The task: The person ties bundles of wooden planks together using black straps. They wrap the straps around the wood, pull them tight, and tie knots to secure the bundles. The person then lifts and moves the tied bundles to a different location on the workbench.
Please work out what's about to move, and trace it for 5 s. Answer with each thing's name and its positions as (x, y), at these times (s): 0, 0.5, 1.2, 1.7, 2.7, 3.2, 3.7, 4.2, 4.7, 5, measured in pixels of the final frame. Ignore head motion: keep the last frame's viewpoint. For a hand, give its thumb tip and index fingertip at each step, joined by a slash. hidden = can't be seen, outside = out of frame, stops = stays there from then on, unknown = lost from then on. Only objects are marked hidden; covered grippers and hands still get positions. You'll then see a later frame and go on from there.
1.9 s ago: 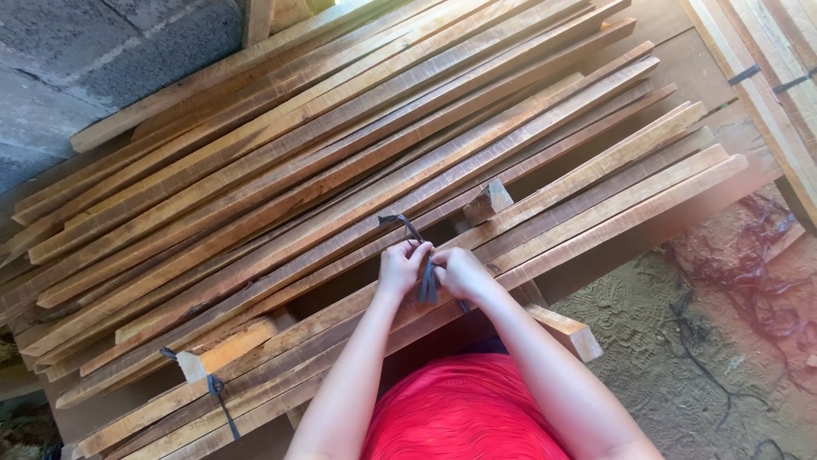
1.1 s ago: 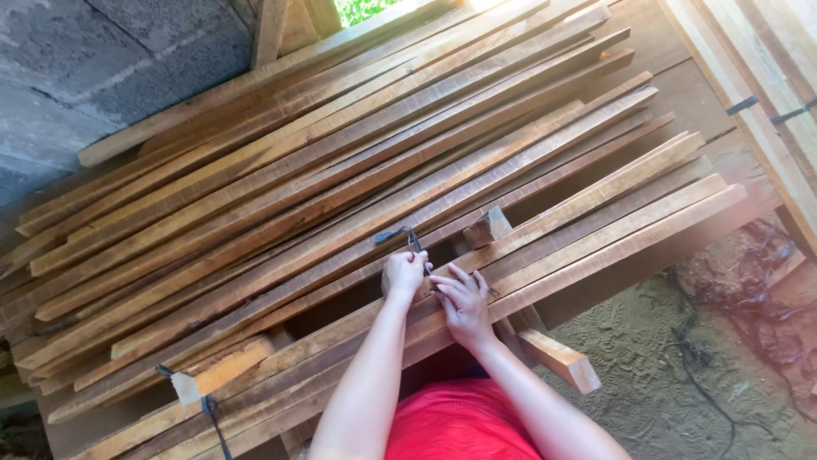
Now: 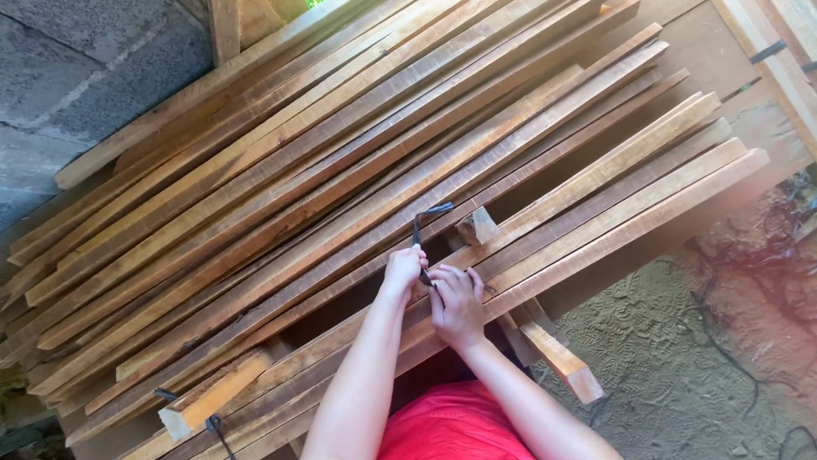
black strap: (423, 271) (426, 269) (439, 283) (437, 284) (434, 277) (434, 280) (439, 289) (439, 289) (439, 285) (437, 278)
bundle of wooden planks: (431, 316) (433, 320) (439, 341) (439, 340) (437, 337) (435, 331) (442, 336) (442, 335) (445, 335) (434, 333)
left hand: (417, 245)/(425, 256) (430, 252)/(434, 262) (440, 270)/(447, 277) (431, 255)/(438, 268) (435, 263)/(439, 280) (429, 254)/(436, 268) (422, 278)/(418, 269) (432, 318)/(414, 294) (438, 266)/(442, 276) (438, 253)/(440, 270)
right hand: (429, 287)/(427, 280) (431, 303)/(429, 294) (445, 317)/(444, 310) (442, 300)/(438, 303) (439, 312)/(437, 305) stops

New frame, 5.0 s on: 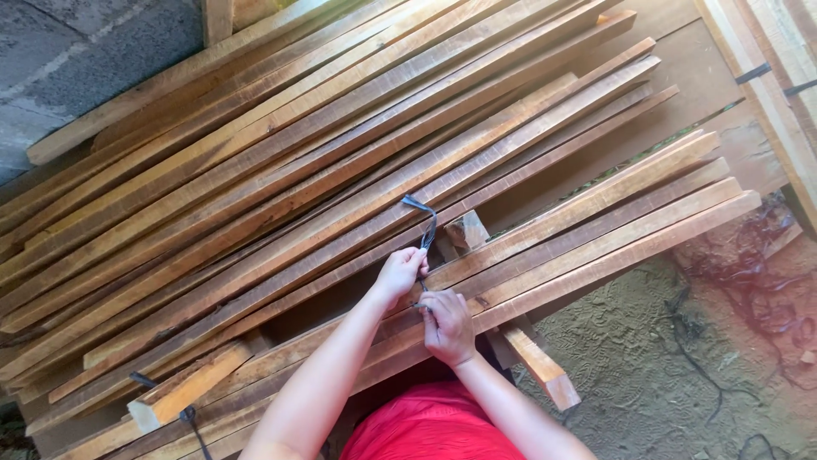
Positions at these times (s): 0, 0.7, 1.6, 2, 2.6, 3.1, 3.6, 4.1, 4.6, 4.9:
left hand: (425, 250)/(426, 266) (408, 246)/(415, 260) (415, 244)/(419, 252) (419, 248)/(420, 252) (403, 244)/(414, 256) (406, 270)/(419, 254) (408, 283)/(412, 276) (409, 285)/(414, 266) (412, 284)/(415, 280) (419, 280)/(421, 277)
right hand: (422, 310)/(421, 306) (423, 304)/(421, 301) (421, 291)/(417, 297) (419, 309)/(415, 303) (416, 267)/(422, 275) (417, 273)/(413, 273) (417, 277)/(415, 278) (419, 272)/(419, 279) (421, 271)/(420, 278) (421, 276)/(426, 272)

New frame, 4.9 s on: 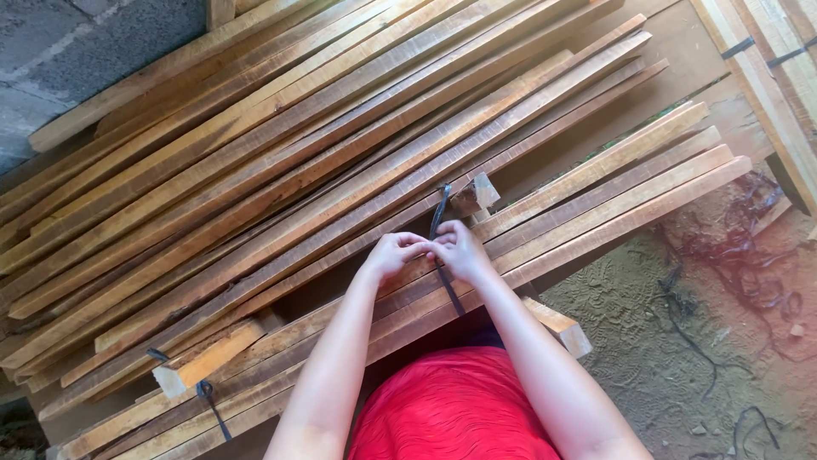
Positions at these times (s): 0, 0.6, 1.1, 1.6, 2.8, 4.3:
right hand: (429, 241)/(433, 239) (434, 247)/(434, 245) (429, 243)/(426, 238) (434, 250)/(438, 251) (438, 254)/(442, 260) (433, 252)/(441, 251)

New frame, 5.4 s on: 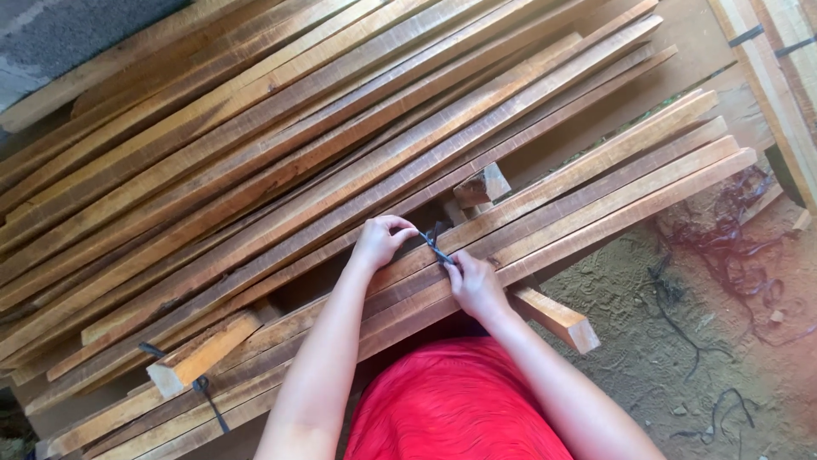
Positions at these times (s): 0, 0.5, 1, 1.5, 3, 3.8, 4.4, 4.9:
black strap: (434, 247) (430, 249) (435, 248) (436, 242) (424, 243) (426, 235) (429, 229) (420, 239)
bundle of wooden planks: (423, 284) (423, 284) (423, 284) (423, 284) (425, 281) (433, 271) (436, 263) (431, 275)
left hand: (415, 231)/(412, 229) (425, 239)/(421, 236) (433, 241)/(428, 238) (430, 239)/(428, 241) (414, 212)/(421, 217) (429, 240)/(431, 239) (422, 212)/(431, 225) (412, 221)/(417, 227)
right hand: (449, 266)/(453, 264) (426, 223)/(434, 225) (443, 213)/(443, 221) (433, 201)/(438, 213) (433, 266)/(431, 262) (437, 258)/(437, 260) (436, 260)/(437, 255) (436, 256)/(437, 250)

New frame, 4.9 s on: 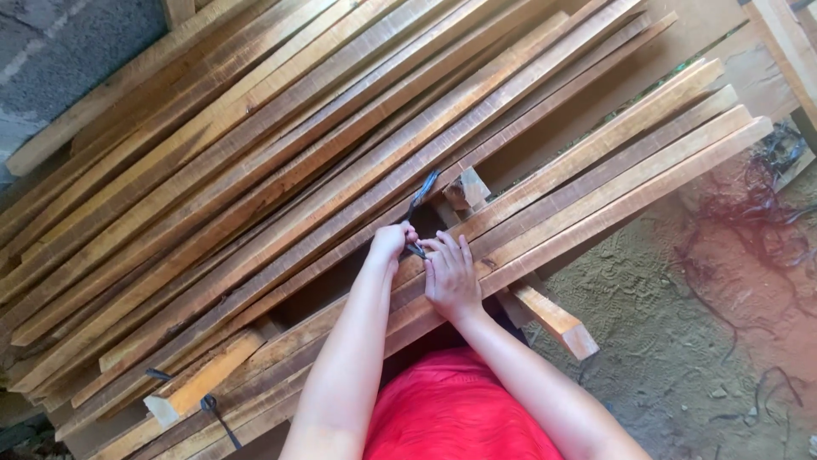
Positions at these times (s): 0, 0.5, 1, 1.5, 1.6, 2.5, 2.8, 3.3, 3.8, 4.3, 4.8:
left hand: (408, 225)/(413, 231) (401, 224)/(409, 226) (424, 242)/(425, 236) (409, 218)/(417, 232) (409, 217)/(416, 230) (391, 224)/(399, 233) (410, 237)/(419, 222) (406, 253)/(408, 245) (413, 247)/(416, 245) stops
right hand: (426, 262)/(427, 256) (428, 272)/(425, 267) (426, 270)/(426, 262) (427, 266)/(425, 260) (427, 266)/(426, 262) (403, 246)/(408, 245) (412, 242)/(408, 241) (415, 242)/(413, 248) (417, 246)/(424, 239) (418, 249)/(411, 242) (422, 246)/(425, 246)

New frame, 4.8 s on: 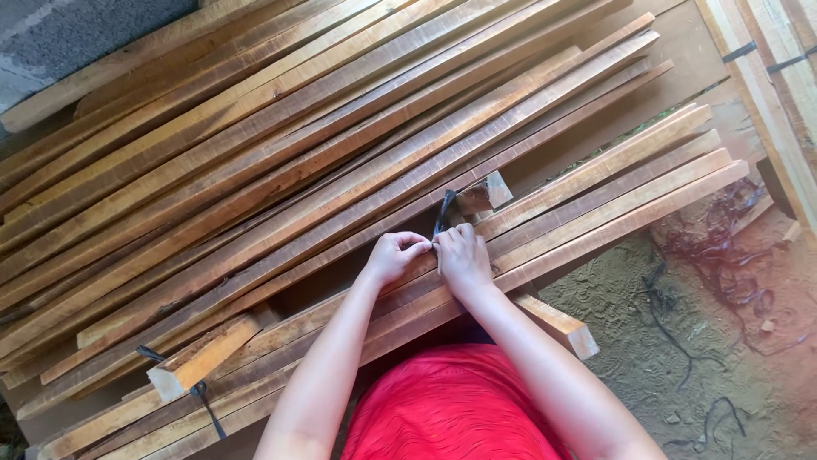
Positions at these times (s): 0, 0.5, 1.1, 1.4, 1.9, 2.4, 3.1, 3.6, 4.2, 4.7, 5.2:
black strap: (437, 238) (437, 243) (436, 241) (436, 240) (437, 257) (438, 257) (440, 248) (439, 251) (428, 255) (429, 243) (433, 258)
bundle of wooden planks: (420, 291) (420, 291) (420, 291) (420, 291) (420, 291) (420, 291) (420, 291) (443, 282) (438, 286) (433, 284) (434, 295)
left hand: (427, 246)/(427, 245) (426, 244)/(430, 244) (426, 244)/(430, 245) (426, 245)/(431, 246) (428, 250)/(429, 249) (436, 244)/(436, 245) (433, 224)/(438, 237) (425, 218)/(428, 225) (422, 232)/(425, 232) (430, 249)/(432, 257) (434, 267)/(420, 249)
right hand: (436, 244)/(438, 245) (434, 248)/(436, 260) (434, 251)/(436, 250) (434, 247)/(445, 253) (449, 282)/(456, 285) (450, 272)/(448, 270) (445, 256)/(439, 259) (448, 259)/(448, 271) (432, 234)/(438, 231) (424, 220)/(425, 227) (443, 227)/(449, 213)

